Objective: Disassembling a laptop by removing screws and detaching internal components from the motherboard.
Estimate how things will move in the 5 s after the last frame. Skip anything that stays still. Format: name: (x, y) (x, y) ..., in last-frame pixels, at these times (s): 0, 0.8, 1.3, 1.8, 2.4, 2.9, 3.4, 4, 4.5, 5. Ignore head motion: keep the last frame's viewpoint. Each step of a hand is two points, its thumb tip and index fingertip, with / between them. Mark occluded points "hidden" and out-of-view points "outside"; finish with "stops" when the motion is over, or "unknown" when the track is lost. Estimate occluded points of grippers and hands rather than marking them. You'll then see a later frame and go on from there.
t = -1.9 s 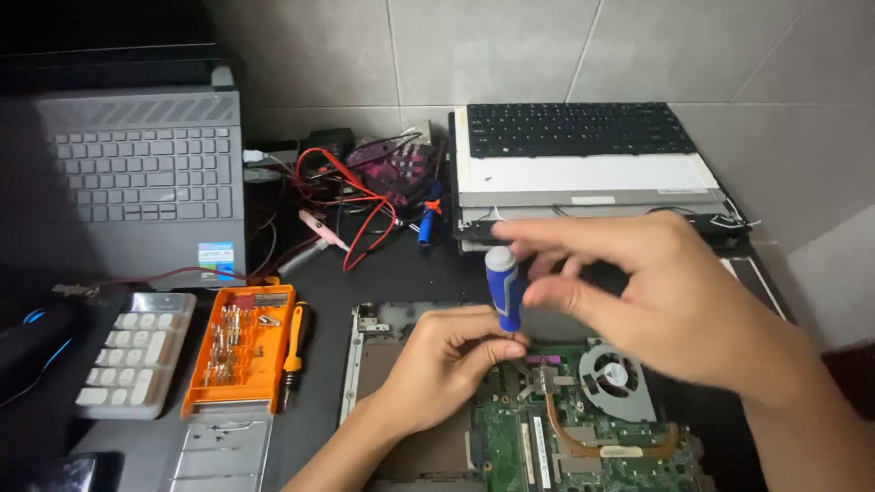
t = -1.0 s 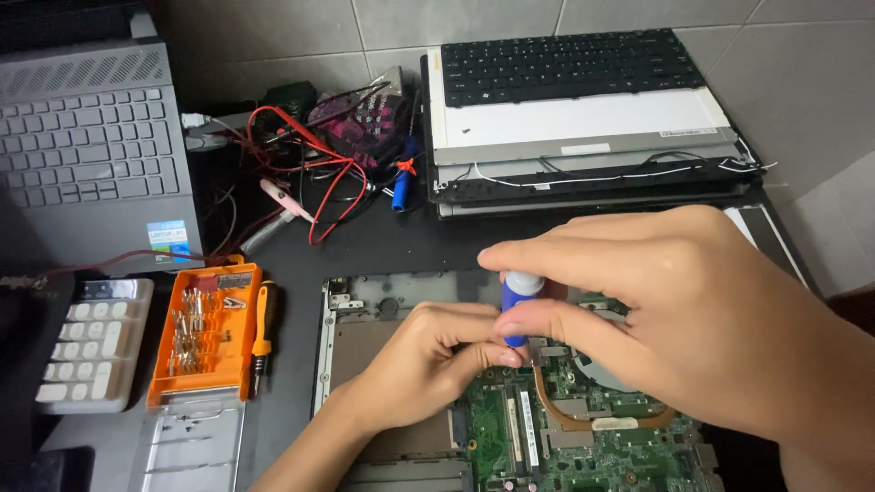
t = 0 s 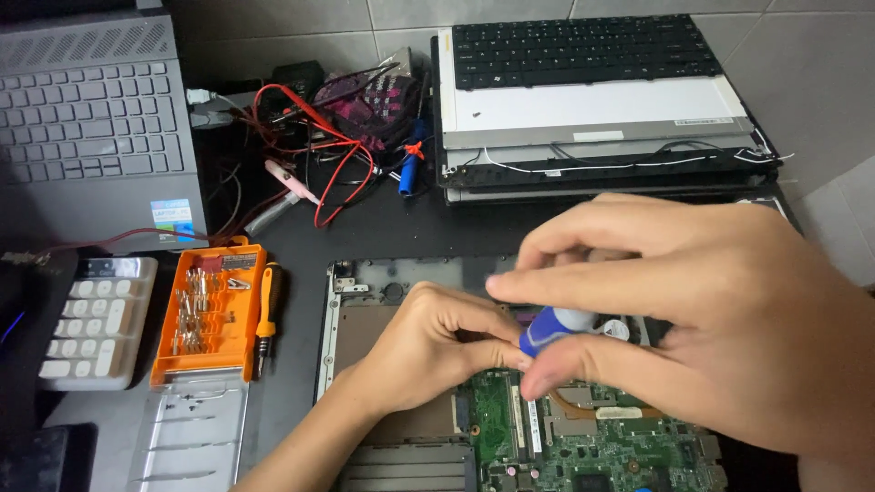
blue and grey screwdriver: (550, 328) (541, 320) (539, 311) (527, 322) (535, 328) (550, 318) (542, 306) (536, 311) (537, 324) (543, 332)
left hand: (531, 367)/(530, 354) (534, 365)/(522, 352) (527, 353)/(539, 359) (529, 363)/(536, 354) (539, 375)/(525, 360) (535, 362)/(533, 354) (525, 341)/(536, 351) (525, 345)/(540, 347) (537, 368)/(532, 352) (537, 373)/(534, 354)
right hand: (522, 378)/(503, 296) (529, 347)/(497, 285) (535, 337)/(498, 268) (538, 310)/(494, 284) (538, 324)/(507, 305) (531, 342)/(504, 283) (543, 311)/(505, 269) (573, 286)/(506, 276) (543, 328)/(510, 290) (543, 360)/(511, 297)

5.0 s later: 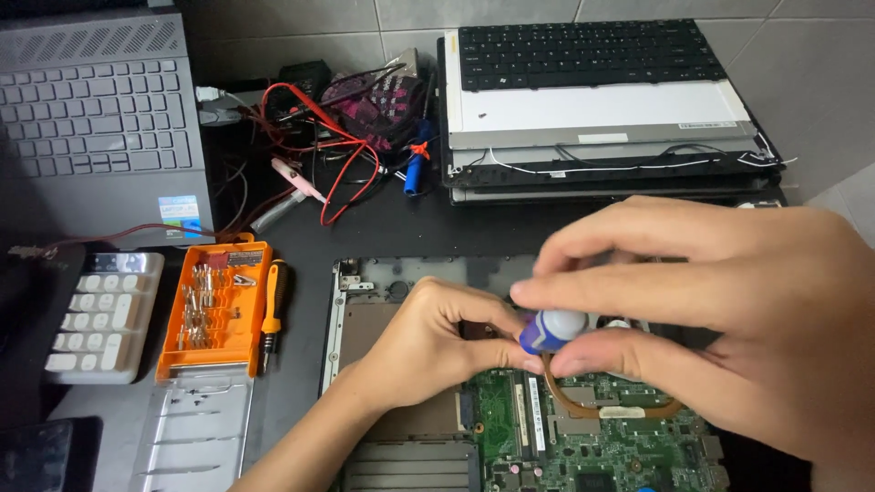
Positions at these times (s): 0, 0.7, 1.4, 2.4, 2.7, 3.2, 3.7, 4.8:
blue and grey screwdriver: (550, 329) (549, 323) (548, 322) (550, 285) (515, 227) (478, 201) (470, 199) (422, 182)
left hand: (542, 371)/(540, 352) (546, 369)/(535, 352) (542, 362)/(539, 352) (536, 345)/(532, 340) (518, 301)/(509, 299) (490, 272)/(488, 270) (487, 267)/(484, 270) (459, 245)/(453, 252)
right hand: (551, 355)/(520, 293) (553, 329)/(524, 291) (573, 302)/(523, 288) (615, 241)/(547, 218) (549, 343)/(572, 370) (503, 362)/(545, 362) (558, 350)/(541, 368) (492, 102)/(488, 119)

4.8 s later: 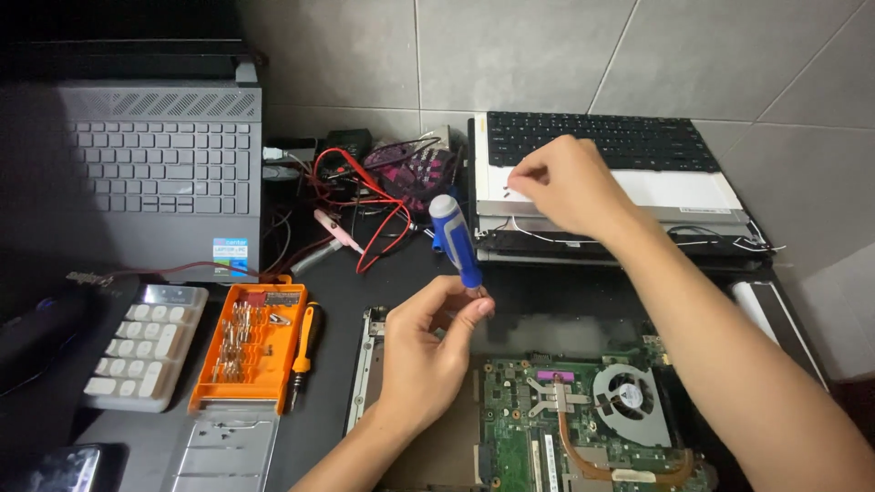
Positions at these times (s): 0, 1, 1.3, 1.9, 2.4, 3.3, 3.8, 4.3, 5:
blue and grey screwdriver: (457, 245) (629, 349) (656, 331) (644, 333) (648, 337) (653, 342) (658, 343) (648, 346) (659, 344)
left hand: (485, 301)/(479, 307) (607, 393)/(600, 402) (630, 376)/(616, 392) (593, 364)/(605, 393) (579, 366)/(605, 394) (626, 392)/(625, 390) stops
right hand: (516, 179)/(510, 192) (641, 363)/(626, 336) (642, 345)/(683, 349) (623, 356)/(683, 359) (604, 356)/(697, 362) (643, 340)/(657, 344) (628, 362)/(641, 324) (636, 372)/(620, 295) (655, 344)/(620, 295)

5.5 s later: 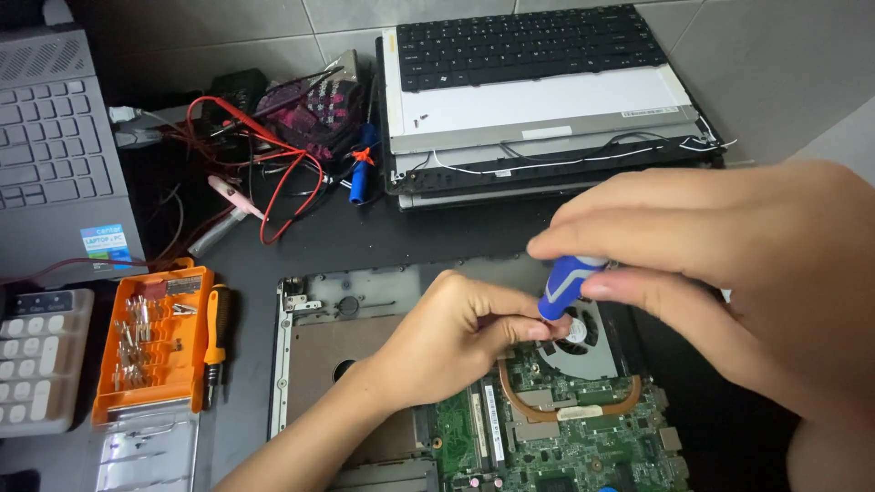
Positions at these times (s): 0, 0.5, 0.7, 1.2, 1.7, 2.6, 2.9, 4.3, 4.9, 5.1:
blue and grey screwdriver: (565, 286) (569, 288) (579, 286) (567, 284) (563, 294) (575, 303) (567, 301) (565, 303) (555, 261) (509, 206)
left hand: (550, 329)/(571, 325) (551, 329)/(562, 333) (554, 331)/(562, 335) (528, 319)/(565, 331) (556, 334)/(557, 341) (564, 344)/(563, 341) (548, 326)/(565, 332) (529, 322)/(566, 339) (554, 327)/(545, 328) (538, 299)/(529, 304)
right hand: (582, 268)/(540, 249) (583, 267)/(536, 252) (563, 308)/(527, 244) (586, 270)/(535, 238) (584, 283)/(540, 249) (560, 323)/(530, 277) (594, 278)/(526, 267) (606, 270)/(527, 271) (629, 200)/(560, 181) (588, 279)/(546, 226)

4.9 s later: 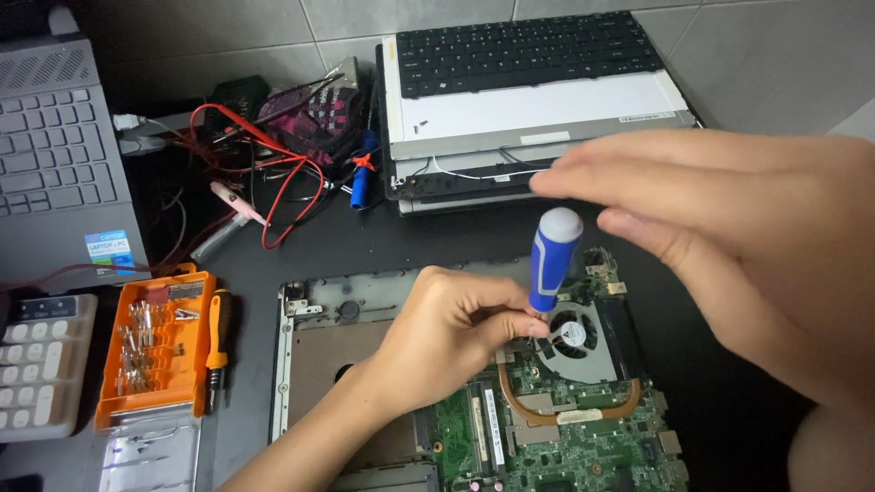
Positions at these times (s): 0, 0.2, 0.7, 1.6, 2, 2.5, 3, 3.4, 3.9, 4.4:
blue and grey screwdriver: (551, 262) (506, 208) (413, 155) (171, 32) (158, 18) (432, 134) (578, 304) (600, 323) (602, 328) (583, 349)
left hand: (551, 328)/(542, 329) (534, 300)/(526, 305) (485, 245)/(478, 253) (322, 152)/(320, 169) (311, 149)/(307, 179) (466, 270)/(457, 281) (560, 350)/(528, 374) (566, 362)/(534, 393) (541, 360)/(553, 396) (564, 374)/(596, 375)
right hand: (620, 202)/(554, 184) (582, 280)/(542, 228) (493, 314)/(558, 308) (423, 127)/(427, 129) (433, 119)/(435, 128) (544, 235)/(521, 144) (577, 329)/(540, 268) (571, 356)/(601, 330) (559, 359)/(648, 362) (623, 322)/(604, 361)

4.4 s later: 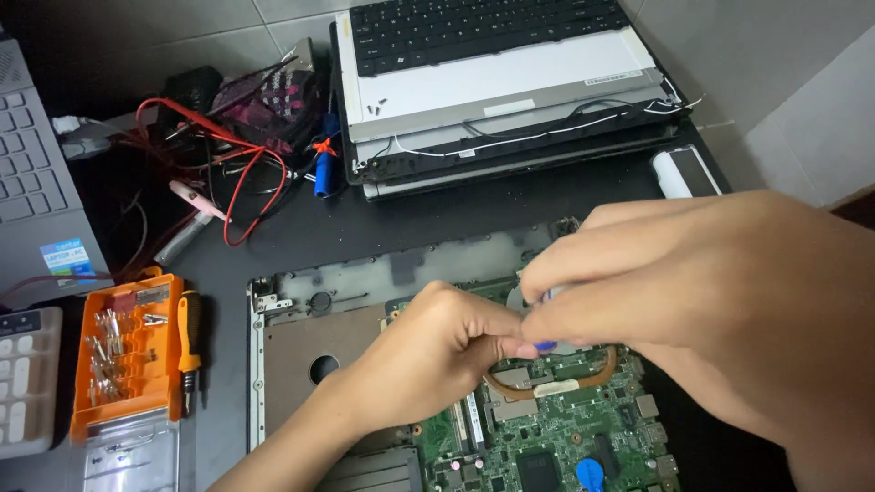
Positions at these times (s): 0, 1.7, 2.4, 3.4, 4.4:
blue and grey screwdriver: (548, 321) (546, 335) (545, 304) (358, 166) (327, 144)
left hand: (535, 348)/(567, 346) (557, 372)/(551, 352) (553, 362)/(532, 370) (469, 250)/(465, 251) (433, 215)/(426, 228)

